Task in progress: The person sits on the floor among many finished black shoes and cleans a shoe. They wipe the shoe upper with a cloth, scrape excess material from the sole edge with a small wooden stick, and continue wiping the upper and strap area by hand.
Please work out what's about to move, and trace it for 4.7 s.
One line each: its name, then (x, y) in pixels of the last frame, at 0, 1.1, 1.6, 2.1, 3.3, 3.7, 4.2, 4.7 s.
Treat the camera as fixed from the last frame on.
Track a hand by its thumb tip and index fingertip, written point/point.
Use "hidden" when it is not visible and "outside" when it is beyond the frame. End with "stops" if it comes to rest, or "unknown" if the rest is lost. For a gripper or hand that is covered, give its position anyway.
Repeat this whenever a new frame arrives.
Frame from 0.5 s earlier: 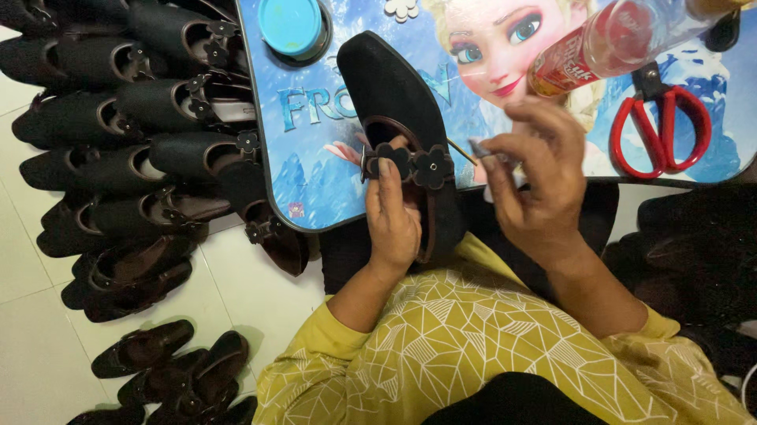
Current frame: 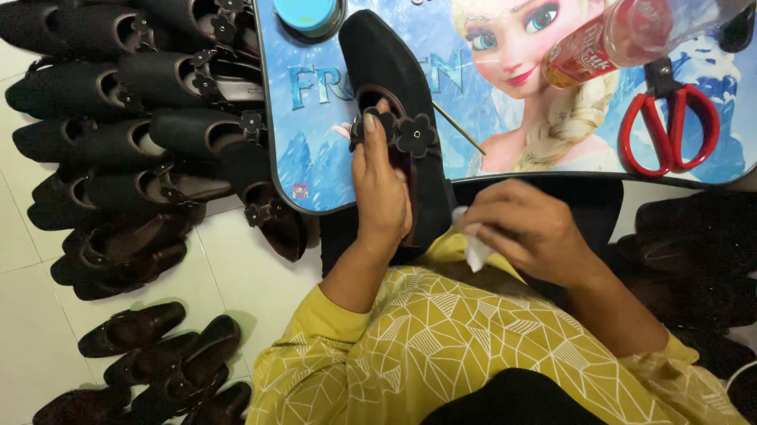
black shoe with flower strap: (400, 124) (436, 130) (446, 141) (472, 172) (422, 109) (429, 108) (429, 115) (416, 112)
small white cloth: (475, 242) (492, 138) (442, 190) (570, 154) (493, 234) (510, 226) (577, 151) (445, 187)
left hand: (367, 127)/(393, 107) (388, 87)/(370, 65) (440, 122)/(429, 67) (501, 181)/(491, 106) (387, 16)/outside (362, 41)/(368, 18) (395, 100)/(364, 51) (381, 77)/(346, 40)
right hand: (474, 224)/(469, 211) (486, 125)/(490, 109) (456, 183)/(439, 192) (555, 148)/(558, 142) (499, 237)/(480, 232) (502, 225)/(491, 219) (563, 162)/(554, 141) (448, 207)/(431, 193)

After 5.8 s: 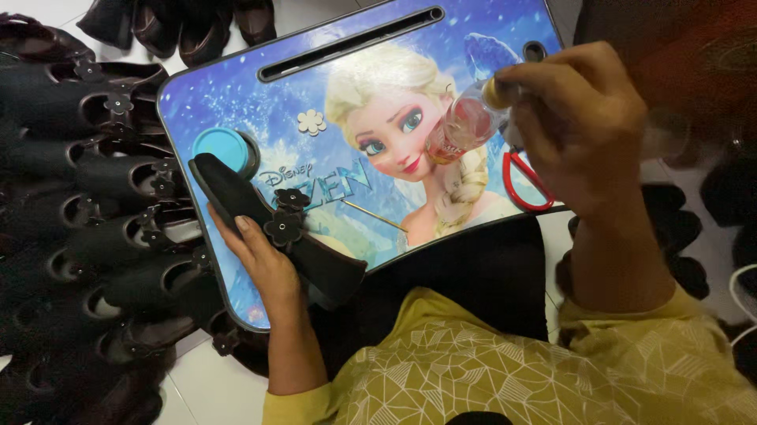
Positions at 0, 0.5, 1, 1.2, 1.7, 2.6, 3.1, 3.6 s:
black shoe with flower strap: (278, 230) (276, 234) (268, 235) (290, 218) (312, 206) (318, 203) (325, 203) (330, 201)
small white cloth: hidden (612, 95) (598, 116) hidden hidden (376, 230) (384, 259) (391, 289)
plastic bottle with red label: (468, 122) (502, 119) (491, 136) (505, 105) (486, 104) stops
left hand: (239, 223)/(214, 203) (243, 232)/(215, 213) (227, 239)/(205, 215) (247, 229)/(222, 207) (277, 215)/(246, 194) (286, 216)/(255, 193) (288, 204)/(256, 187) (291, 198)/(255, 184)
right hand: (532, 89)/(521, 71) (590, 87)/(598, 69) (590, 111)/(584, 93) (559, 96)/(562, 74) (474, 169)/(463, 140) (381, 230)/(355, 217) (396, 261)/(378, 257) (388, 273)/(376, 277)

